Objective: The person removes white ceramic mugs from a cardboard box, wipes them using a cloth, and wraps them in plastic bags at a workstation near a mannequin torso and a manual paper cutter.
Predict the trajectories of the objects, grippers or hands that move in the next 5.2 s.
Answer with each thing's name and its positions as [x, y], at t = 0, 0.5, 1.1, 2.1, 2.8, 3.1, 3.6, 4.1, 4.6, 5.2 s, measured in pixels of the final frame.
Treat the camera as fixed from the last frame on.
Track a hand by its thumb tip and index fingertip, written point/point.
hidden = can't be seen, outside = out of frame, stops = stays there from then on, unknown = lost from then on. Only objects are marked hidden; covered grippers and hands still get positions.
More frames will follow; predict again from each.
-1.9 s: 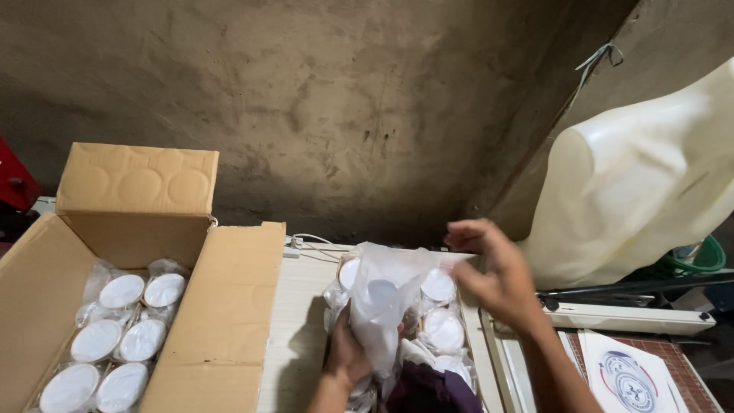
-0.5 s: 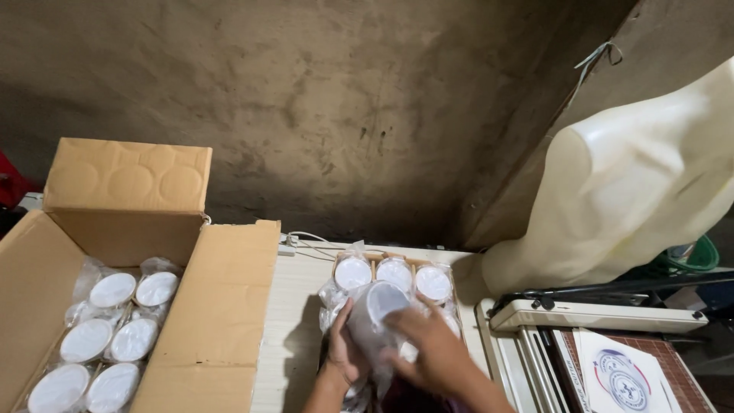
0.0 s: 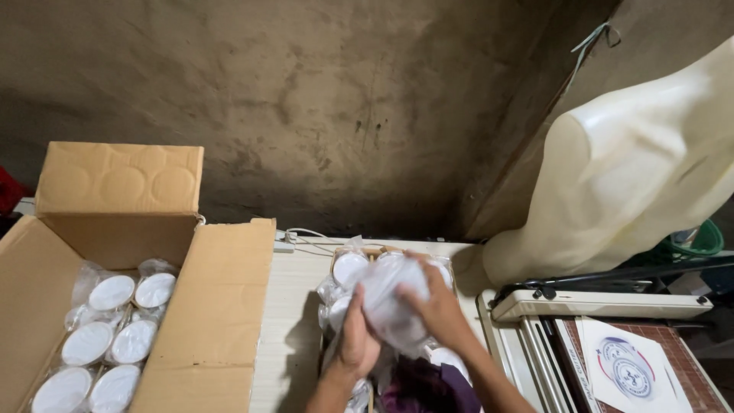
white mug wrapped in plastic: [395, 305] [398, 293] [401, 297] [389, 319] [402, 315] stops
white ceramic mug: hidden hidden [358, 318] [358, 318] [339, 315] [345, 304] [380, 302] [388, 321] [423, 277] [430, 293]
clear plastic bag: hidden hidden [354, 315] [354, 315] [334, 310] [338, 299] [391, 290] [395, 313] [336, 296] [341, 297]
left hand: [356, 289]/[382, 280] [386, 298]/[367, 262] [365, 284]/[358, 271] [345, 299]/[350, 288] [308, 299]/[317, 290] [307, 297]/[315, 288] [347, 295]/[362, 286] [352, 301]/[367, 295] [300, 281]/[292, 269] [374, 300]/[367, 324]
right hand: [402, 291]/[414, 256] [402, 315]/[428, 265] [393, 296]/[421, 273] [381, 329]/[383, 318] [331, 340]/[357, 303] [337, 328]/[363, 281] [386, 351]/[415, 307] [416, 313]/[413, 322] [457, 286]/[444, 286] [473, 302]/[456, 296]

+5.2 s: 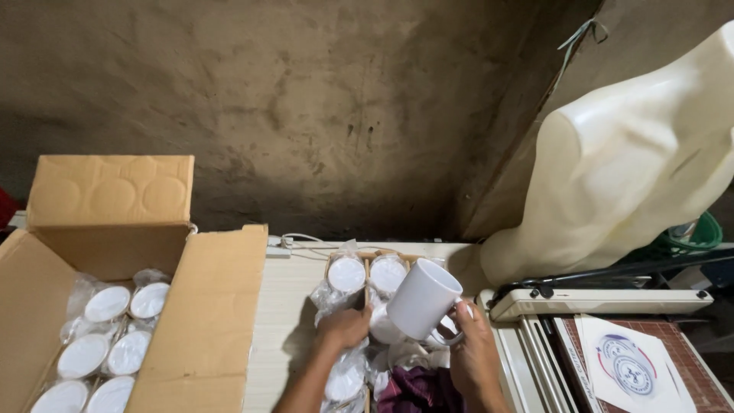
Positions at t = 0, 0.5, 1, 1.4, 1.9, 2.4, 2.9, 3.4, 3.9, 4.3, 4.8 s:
white ceramic mug: [423, 299] [418, 310] [381, 312] [367, 309] [373, 312] [379, 314] [380, 318] [371, 329] [379, 321] [382, 321] [393, 328]
purple and white cloth: [421, 385] [421, 385] [408, 380] [370, 318] [364, 333] [371, 309] [369, 292] [372, 304] [432, 294] [418, 328] [400, 308]
left hand: [368, 306]/[362, 330] [392, 301]/[390, 283] [350, 305]/[389, 302] [351, 350]/[380, 341] unknown
right hand: [467, 307]/[450, 301] [465, 306]/[445, 303] [422, 393]/[412, 371] [386, 339]/[378, 302] [373, 352]/[365, 323] [382, 330]/[385, 289] [387, 292]/[390, 262] [385, 318]/[386, 282] [431, 278]/[430, 267] [425, 342]/[416, 322] [407, 288]/[412, 309]

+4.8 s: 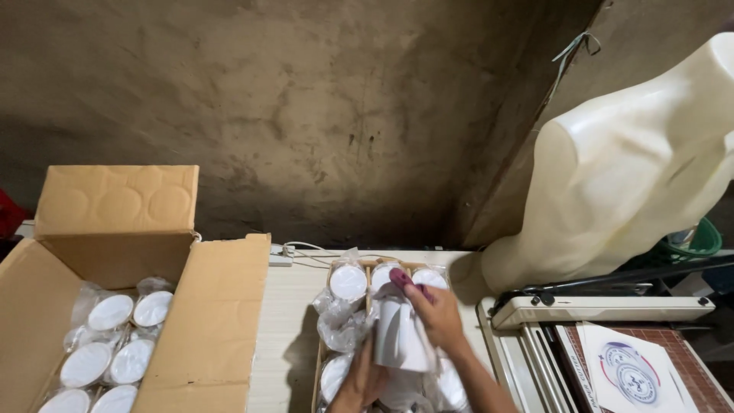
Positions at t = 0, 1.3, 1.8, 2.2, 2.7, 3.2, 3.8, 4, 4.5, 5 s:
white ceramic mug: [397, 333] [397, 326] [386, 327] [401, 327] [398, 327] [406, 329] [399, 316] [404, 322] [402, 347] [405, 308]
purple and white cloth: [408, 310] [418, 344] [397, 315] [413, 303] [396, 304] [437, 309] [404, 292] [424, 312] [414, 346] [425, 316]
left hand: [371, 323]/[392, 316] [359, 321]/[385, 307] [363, 324]/[387, 316] [364, 319]/[385, 314] [378, 331]/[384, 321] [372, 326]/[377, 315] [368, 327]/[372, 317] [369, 327]/[372, 314] [391, 333]/[399, 325] [380, 314]/[387, 309]
right hand: [410, 293]/[415, 314] [423, 323]/[416, 315] [396, 300]/[400, 287] [433, 303]/[403, 313] [406, 332]/[412, 299] [438, 332]/[435, 315] [425, 290]/[406, 285] [440, 318]/[424, 314] [416, 371]/[423, 348] [429, 312]/[424, 309]

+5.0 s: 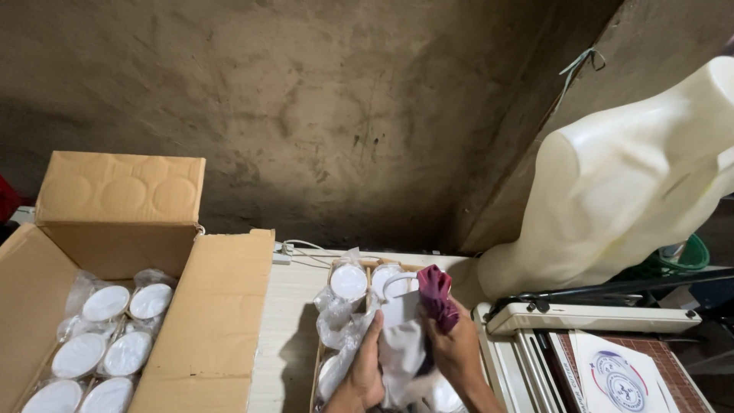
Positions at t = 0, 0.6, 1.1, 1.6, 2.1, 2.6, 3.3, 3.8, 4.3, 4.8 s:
white ceramic mug: [400, 311] [382, 324] [378, 342] [394, 339] [397, 344] [383, 333] [391, 337] stops
purple and white cloth: [421, 319] [511, 213] [401, 320] [415, 352] [394, 383] [409, 351] [391, 383] [394, 378] [391, 384] [388, 380]
left hand: [375, 315]/[382, 311] [355, 320]/[396, 317] [352, 318]/[390, 312] [377, 321]/[386, 308] [378, 330]/[389, 308] [360, 313]/[380, 305] [368, 319]/[383, 309] [365, 321]/[379, 306] [364, 318]/[380, 307] [368, 327]/[377, 304]
right hand: [425, 315]/[420, 311] [512, 222]/[529, 198] [410, 365]/[412, 320] [410, 399]/[400, 358] [415, 344]/[392, 345] [419, 375]/[414, 347] [406, 389]/[391, 354] [411, 352]/[409, 333] [415, 383]/[404, 354] [399, 357]/[389, 332]

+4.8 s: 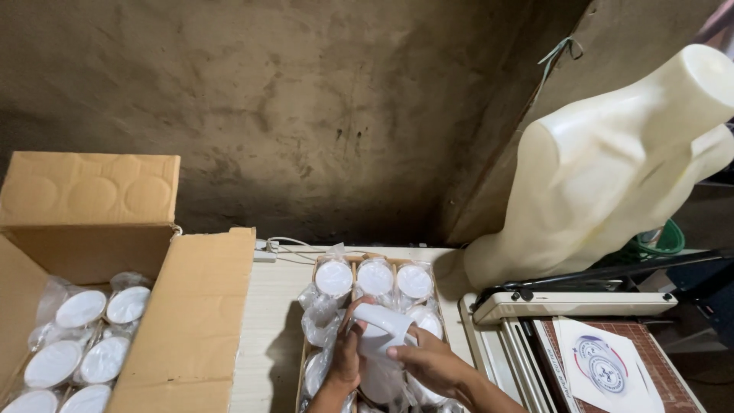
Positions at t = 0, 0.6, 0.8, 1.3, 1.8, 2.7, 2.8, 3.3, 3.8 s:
white ceramic mug: [384, 332] [383, 334] [385, 335] [383, 330] [381, 333] [392, 337] [394, 337] [399, 337] [396, 319]
purple and white cloth: [382, 377] [384, 381] [383, 381] [383, 378] [383, 385] [385, 382] [385, 382] [384, 382] [408, 384]
left hand: [362, 323]/[371, 300] [360, 321]/[375, 304] [365, 320]/[375, 303] [360, 319]/[372, 300] [358, 322]/[371, 302] [367, 326]/[385, 304] [370, 324]/[384, 304] [382, 314]/[391, 296] [374, 305]/[377, 289]
right hand: [393, 354]/[383, 328] [405, 385]/[406, 370] [392, 398]/[378, 340] [391, 369]/[392, 339] [375, 368]/[378, 337] [411, 384]/[406, 358] [402, 386]/[387, 352] [393, 391]/[384, 337] [387, 336]/[389, 320]

